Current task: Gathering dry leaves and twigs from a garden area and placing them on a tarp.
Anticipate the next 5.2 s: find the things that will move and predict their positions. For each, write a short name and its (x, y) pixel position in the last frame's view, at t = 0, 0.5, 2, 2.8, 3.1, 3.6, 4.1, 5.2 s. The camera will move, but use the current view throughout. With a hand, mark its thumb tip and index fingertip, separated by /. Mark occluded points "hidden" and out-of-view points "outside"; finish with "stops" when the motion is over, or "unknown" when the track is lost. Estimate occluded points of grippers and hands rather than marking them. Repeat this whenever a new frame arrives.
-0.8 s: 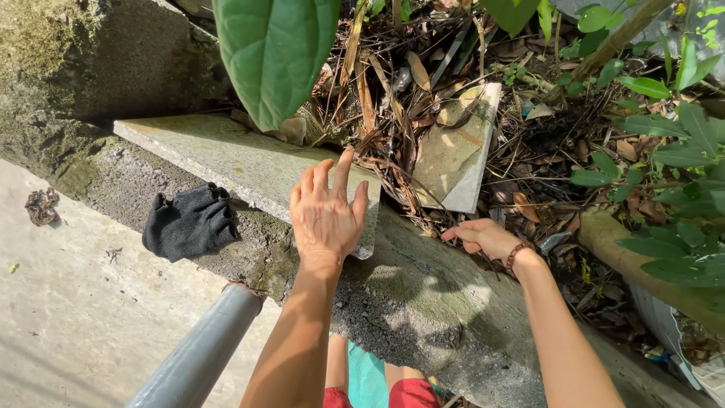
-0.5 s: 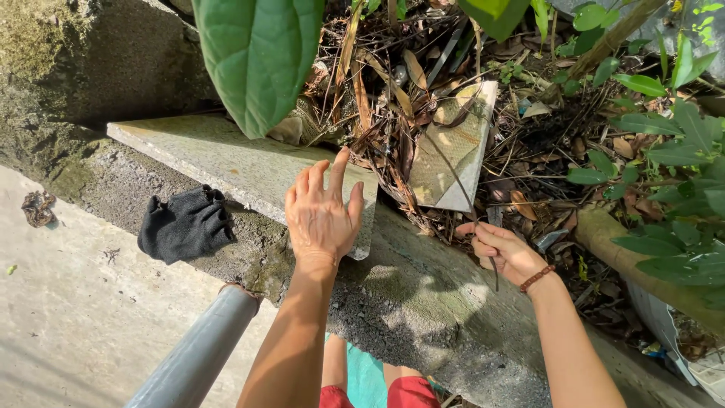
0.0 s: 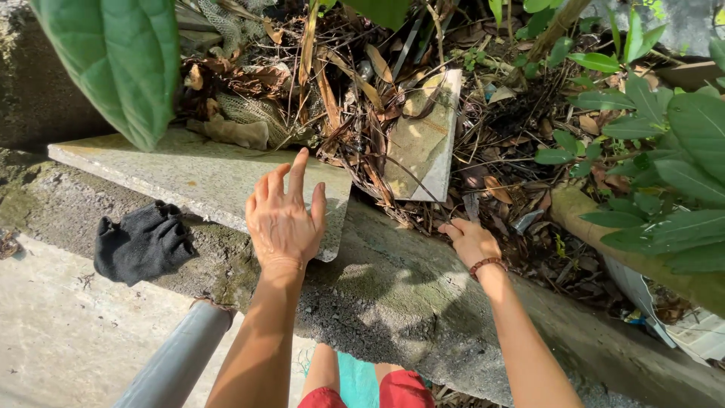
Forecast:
long thin dark twig: (435, 199) (509, 233) (331, 153) (328, 149) (327, 151) (329, 150) (333, 167) (424, 350)
crooked brown stick: hidden hidden hidden (372, 175) (376, 177) (380, 183) (498, 175) outside
left hand: (323, 183)/(304, 148) (321, 184)/(303, 150) (356, 200)/(349, 200) (361, 198)/(350, 204) (361, 196)/(350, 202) (362, 195)/(351, 201) (363, 200)/(351, 206) (435, 358)/(443, 338)
right hand: (453, 225)/(448, 227) (505, 250)/(497, 246) (389, 218)/(391, 209) (382, 204)/(382, 191) (376, 201)/(381, 184) (381, 207)/(398, 206) (481, 188)/(483, 174) outside

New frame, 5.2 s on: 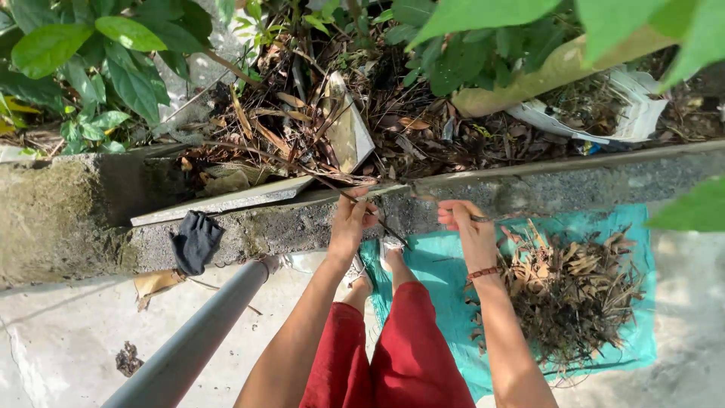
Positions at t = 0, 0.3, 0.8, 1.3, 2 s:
long thin dark twig: (356, 203) (432, 254) (561, 363) outside outside
crooked brown stick: (462, 212) (527, 264) outside outside (672, 398)
left hand: (361, 201)/(364, 192) (426, 245)/(425, 231) (563, 352)/(563, 349) outside outside
right hand: (458, 206)/(445, 206) (537, 264)/(532, 254) outside outside outside

